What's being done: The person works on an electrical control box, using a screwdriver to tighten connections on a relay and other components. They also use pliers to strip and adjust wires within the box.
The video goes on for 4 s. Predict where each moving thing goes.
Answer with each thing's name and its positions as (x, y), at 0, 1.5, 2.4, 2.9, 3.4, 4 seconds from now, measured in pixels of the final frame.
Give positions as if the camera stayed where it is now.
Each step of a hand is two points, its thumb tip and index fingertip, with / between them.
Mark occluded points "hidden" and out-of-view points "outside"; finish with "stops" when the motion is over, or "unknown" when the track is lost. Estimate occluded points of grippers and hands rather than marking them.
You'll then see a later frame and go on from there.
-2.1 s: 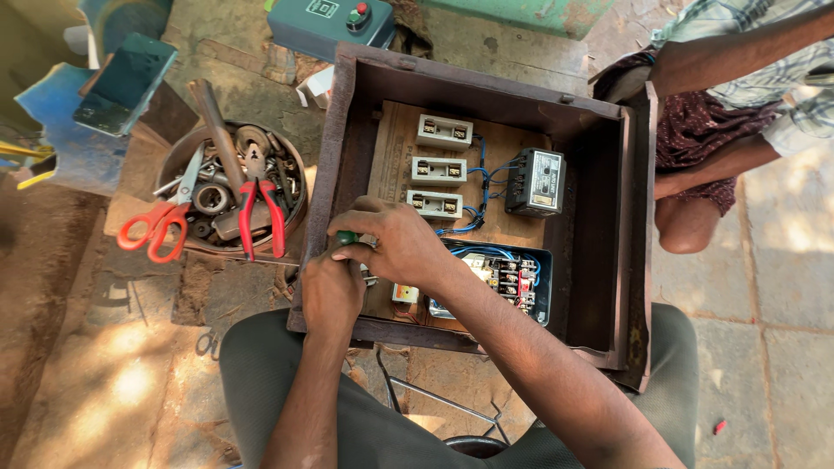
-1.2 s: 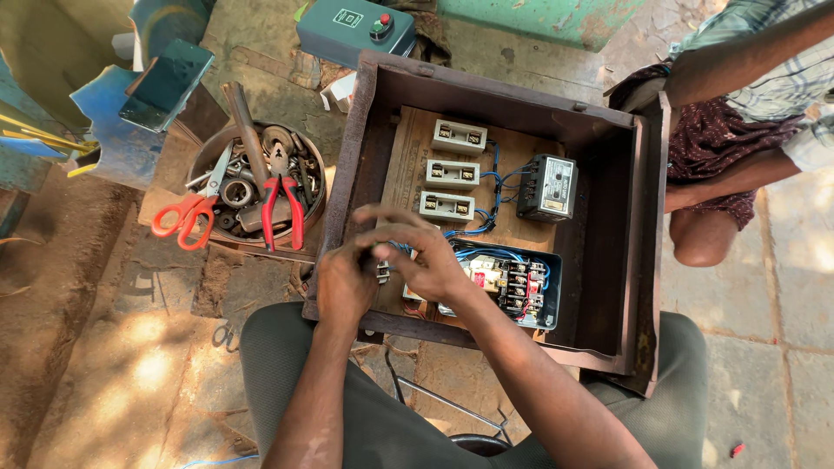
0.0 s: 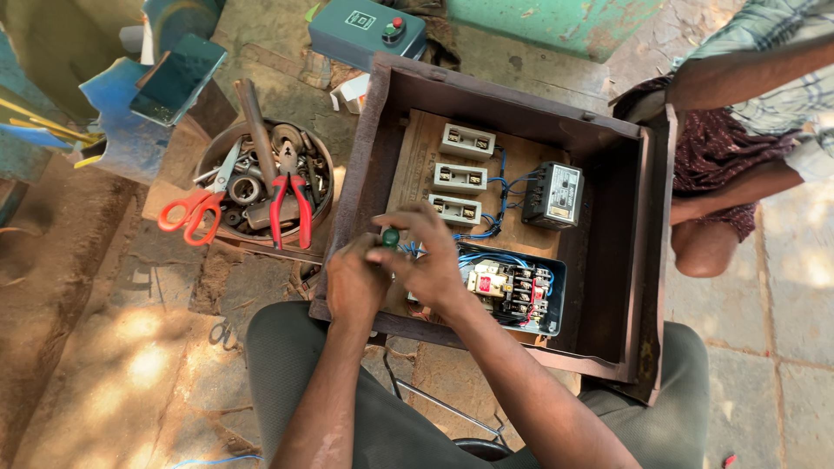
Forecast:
green-handled screwdriver: (390, 240) (248, 163) stops
white terminal block: hidden (373, 267) (375, 267) (378, 264) (382, 252) hidden
left hand: (377, 254)/(378, 240) (366, 273)/(363, 238) (373, 280)/(362, 246) (388, 287)/(366, 246) (394, 279)/(377, 236) (420, 268)/(410, 237)
right hand: (374, 256)/(378, 224) (399, 266)/(393, 256) (397, 268)/(395, 258) (396, 266)/(393, 257) (405, 255)/(403, 248) (287, 205)/(280, 194)

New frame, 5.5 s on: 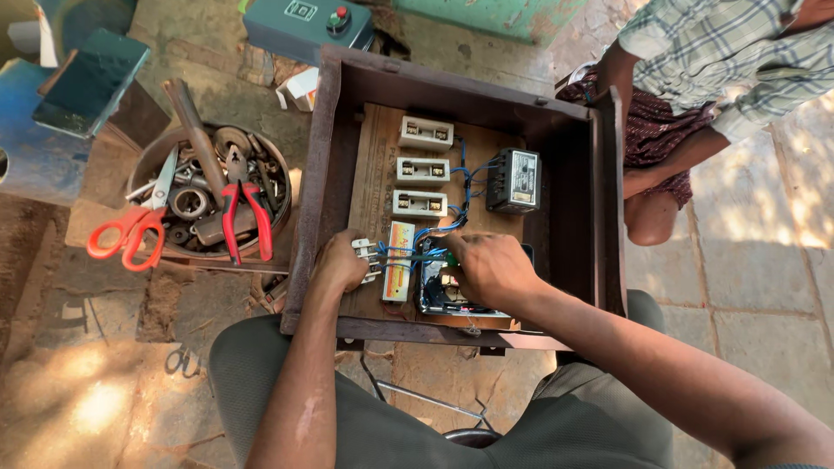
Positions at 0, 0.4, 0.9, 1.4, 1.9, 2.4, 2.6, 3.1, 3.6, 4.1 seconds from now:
right hand: (447, 270)/(452, 249) (437, 268)/(450, 253) (450, 260)/(475, 261) (433, 256)/(472, 261) (429, 253)/(459, 246) (435, 246)/(459, 248) (430, 261)/(466, 259) (427, 251)/(461, 256) (429, 271)/(450, 239) (438, 267)/(461, 253)

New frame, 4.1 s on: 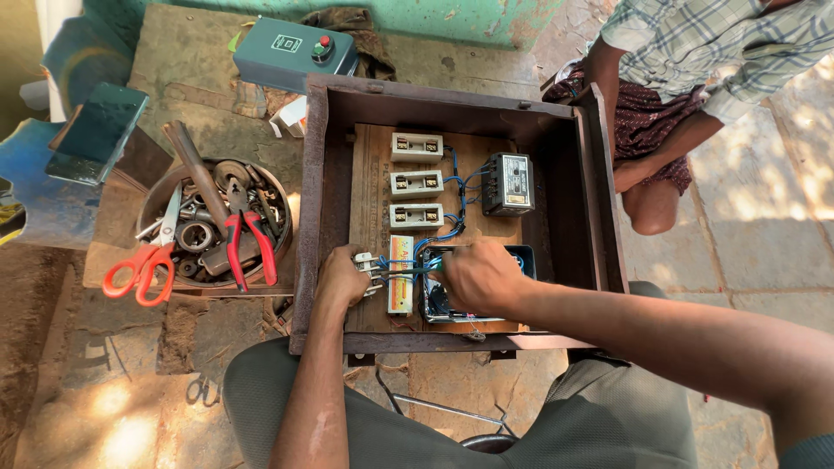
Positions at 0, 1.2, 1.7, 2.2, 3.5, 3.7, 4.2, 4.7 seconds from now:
green-handled screwdriver: (422, 270) (417, 276) (419, 278) (454, 264) (254, 294) (252, 290) (256, 288) (231, 290)
white terminal block: (369, 272) (360, 277) (359, 276) (349, 272) (356, 275) stops
left hand: (359, 276)/(361, 249) (358, 274)/(355, 256) (360, 275)/(355, 253) (342, 268)/(347, 248) (234, 284)/(261, 274) (230, 282)/(255, 272) (226, 279)/(251, 267) (209, 284)/(234, 275)
right hand: (440, 275)/(462, 259) (426, 274)/(456, 275) (450, 293)/(463, 284) (468, 263)/(488, 278) (391, 267)/(393, 255) (398, 273)/(410, 258) (389, 275)/(408, 266) (397, 270)/(378, 240)

